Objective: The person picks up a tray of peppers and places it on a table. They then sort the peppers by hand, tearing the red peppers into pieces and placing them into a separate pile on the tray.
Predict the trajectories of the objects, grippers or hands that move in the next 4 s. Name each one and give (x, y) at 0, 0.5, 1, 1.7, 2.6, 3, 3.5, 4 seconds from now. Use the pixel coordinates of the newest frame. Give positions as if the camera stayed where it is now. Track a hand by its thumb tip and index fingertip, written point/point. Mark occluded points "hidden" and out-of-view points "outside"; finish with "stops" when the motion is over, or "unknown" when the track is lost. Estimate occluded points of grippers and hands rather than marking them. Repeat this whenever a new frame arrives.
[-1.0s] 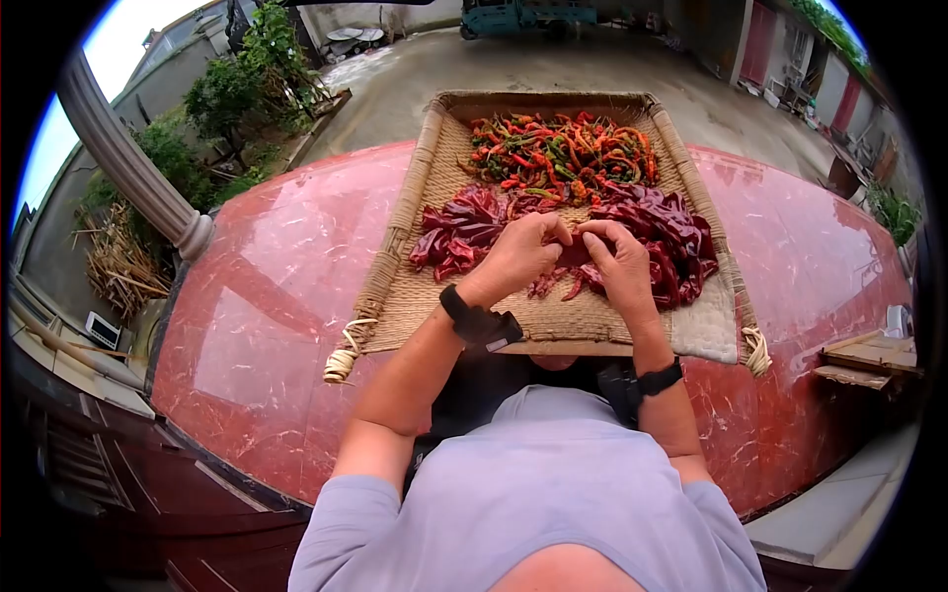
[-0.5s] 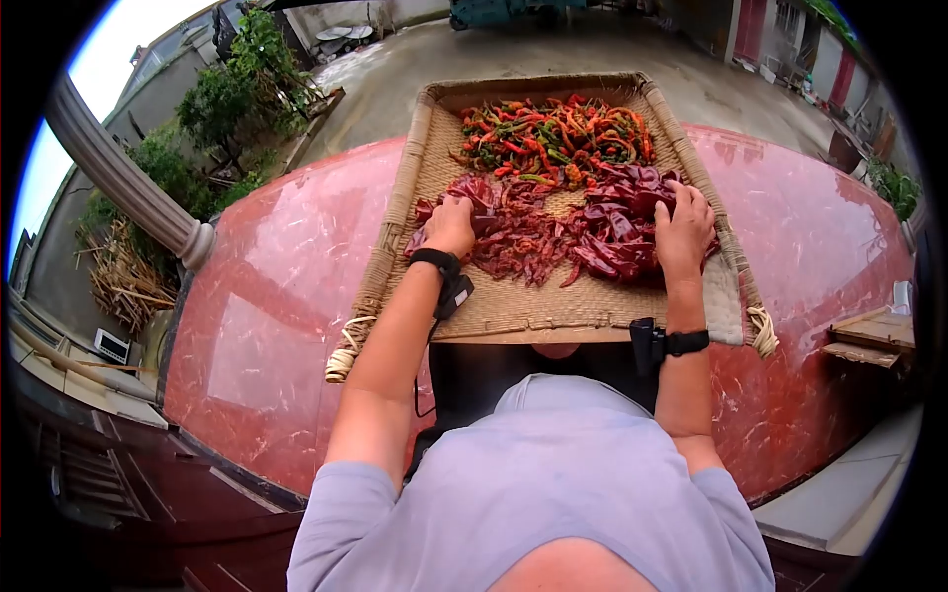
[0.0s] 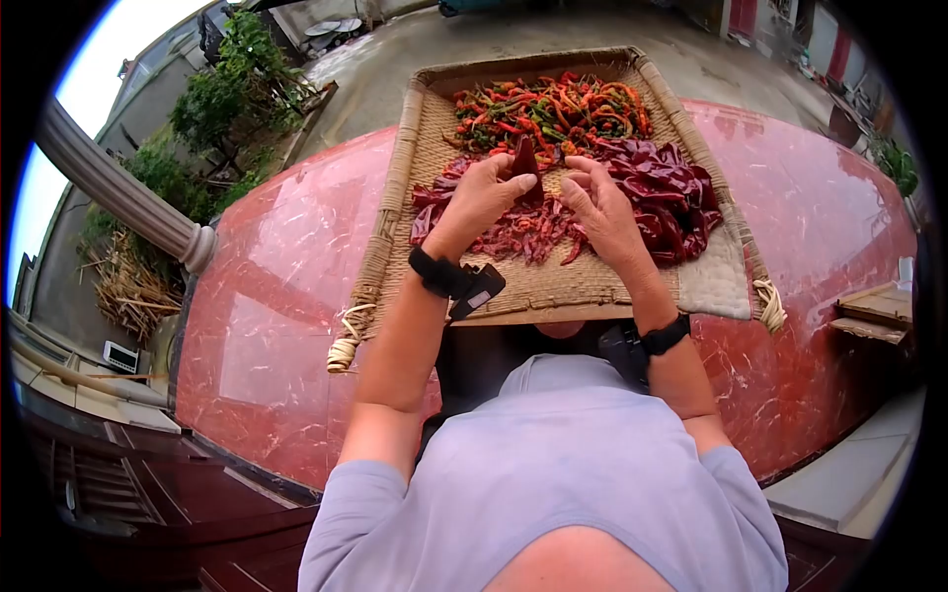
dark red dried pepper: (524, 166) (607, 158) hidden hidden hidden hidden hidden hidden
left hand: (532, 180)/(529, 173) (520, 170)/(518, 164) (414, 139)/(439, 141) (460, 118)/(474, 138) (653, 287)/(640, 262) (650, 305)/(647, 289) (483, 389)/(475, 388) (423, 408)/(423, 400)
right hand: (564, 179)/(571, 160) (611, 166)/(615, 145) (475, 258)/(476, 221) (460, 278)/(465, 263) (620, 103)/(603, 106) (597, 162)/(585, 163) (693, 414)/(694, 401) (656, 507)/(649, 501)

